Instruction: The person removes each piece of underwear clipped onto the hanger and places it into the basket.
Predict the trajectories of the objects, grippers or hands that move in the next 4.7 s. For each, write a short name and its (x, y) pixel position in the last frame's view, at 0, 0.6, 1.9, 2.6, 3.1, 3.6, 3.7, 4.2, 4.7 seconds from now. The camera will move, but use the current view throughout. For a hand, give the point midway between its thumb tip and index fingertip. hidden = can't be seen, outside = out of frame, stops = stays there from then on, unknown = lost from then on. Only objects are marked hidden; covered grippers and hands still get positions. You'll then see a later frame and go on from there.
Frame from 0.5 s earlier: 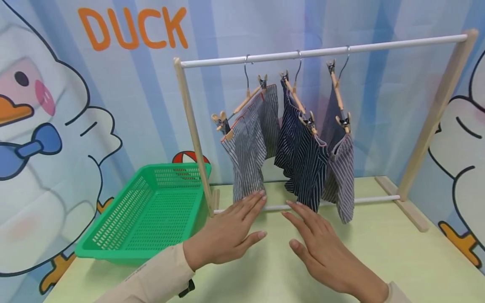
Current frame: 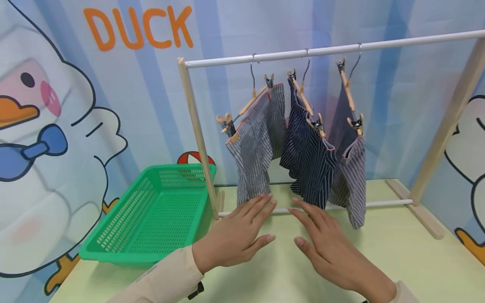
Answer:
left hand: (271, 213) (271, 210) (263, 193) (265, 196) (265, 195) (265, 196) (265, 196) stops
right hand: (288, 217) (284, 209) (282, 200) (281, 203) (295, 192) (303, 181) (303, 181) (306, 183) (317, 174)

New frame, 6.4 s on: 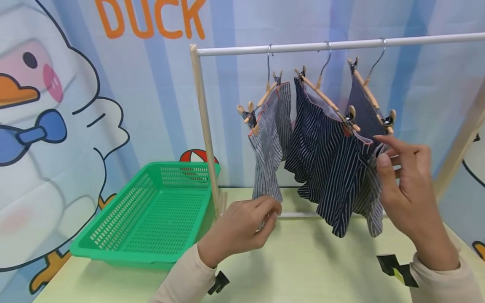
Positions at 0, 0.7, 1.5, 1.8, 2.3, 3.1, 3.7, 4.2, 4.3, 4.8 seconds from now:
wooden clip hanger: (371, 95) (371, 95) (371, 95) (371, 95) (371, 95) (371, 95) (362, 93) (360, 93) (360, 92) (364, 87)
gray-purple striped underwear: (371, 173) (371, 173) (371, 173) (371, 173) (371, 173) (371, 173) (359, 172) stops
left hand: (273, 210) (273, 213) (275, 215) (278, 212) stops
right hand: (367, 146) (366, 143) (382, 135) (391, 124) (378, 118) (363, 115) (362, 117) (357, 115) (357, 113) (362, 108)

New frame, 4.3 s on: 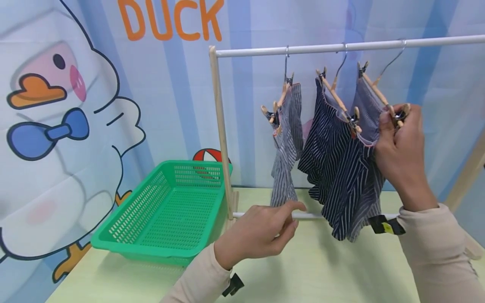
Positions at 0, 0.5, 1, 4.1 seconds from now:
wooden clip hanger: (378, 93) (383, 88) (387, 87) hidden
gray-purple striped underwear: (372, 174) (375, 172) (378, 163) hidden
right hand: (374, 114) (379, 109) (385, 116) unknown

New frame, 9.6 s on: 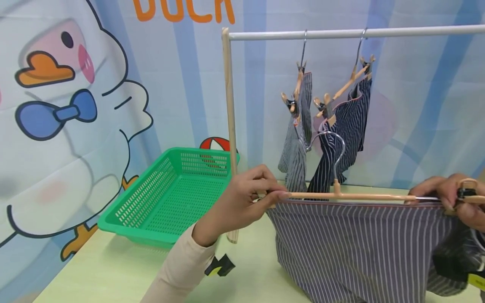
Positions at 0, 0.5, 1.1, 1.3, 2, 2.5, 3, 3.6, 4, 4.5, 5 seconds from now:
wooden clip hanger: (337, 195) (333, 191) (329, 190) (327, 190) (316, 183) (310, 179) stops
gray-purple striped underwear: (356, 251) (351, 248) (347, 247) (345, 246) (333, 240) (324, 236) stops
left hand: (282, 194) (280, 190) (278, 189) (277, 189) (266, 180) (254, 172) (253, 176) stops
right hand: (427, 198) (409, 188) (399, 186) (398, 186) (386, 181) (380, 178) (380, 177) (378, 178) (377, 176) (377, 175) (379, 173)

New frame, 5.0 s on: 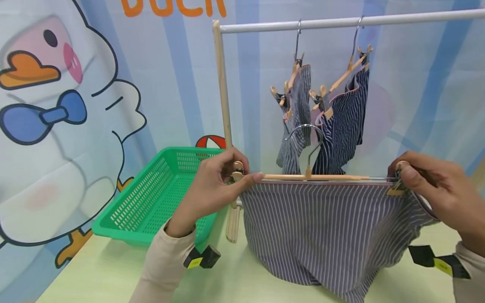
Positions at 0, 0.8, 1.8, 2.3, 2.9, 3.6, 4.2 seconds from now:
gray-purple striped underwear: (327, 236) (325, 232) (325, 235) (323, 235) (322, 235) (298, 245) (287, 245)
left hand: (252, 175) (252, 163) (254, 169) (254, 168) (255, 168) (256, 169) (254, 164)

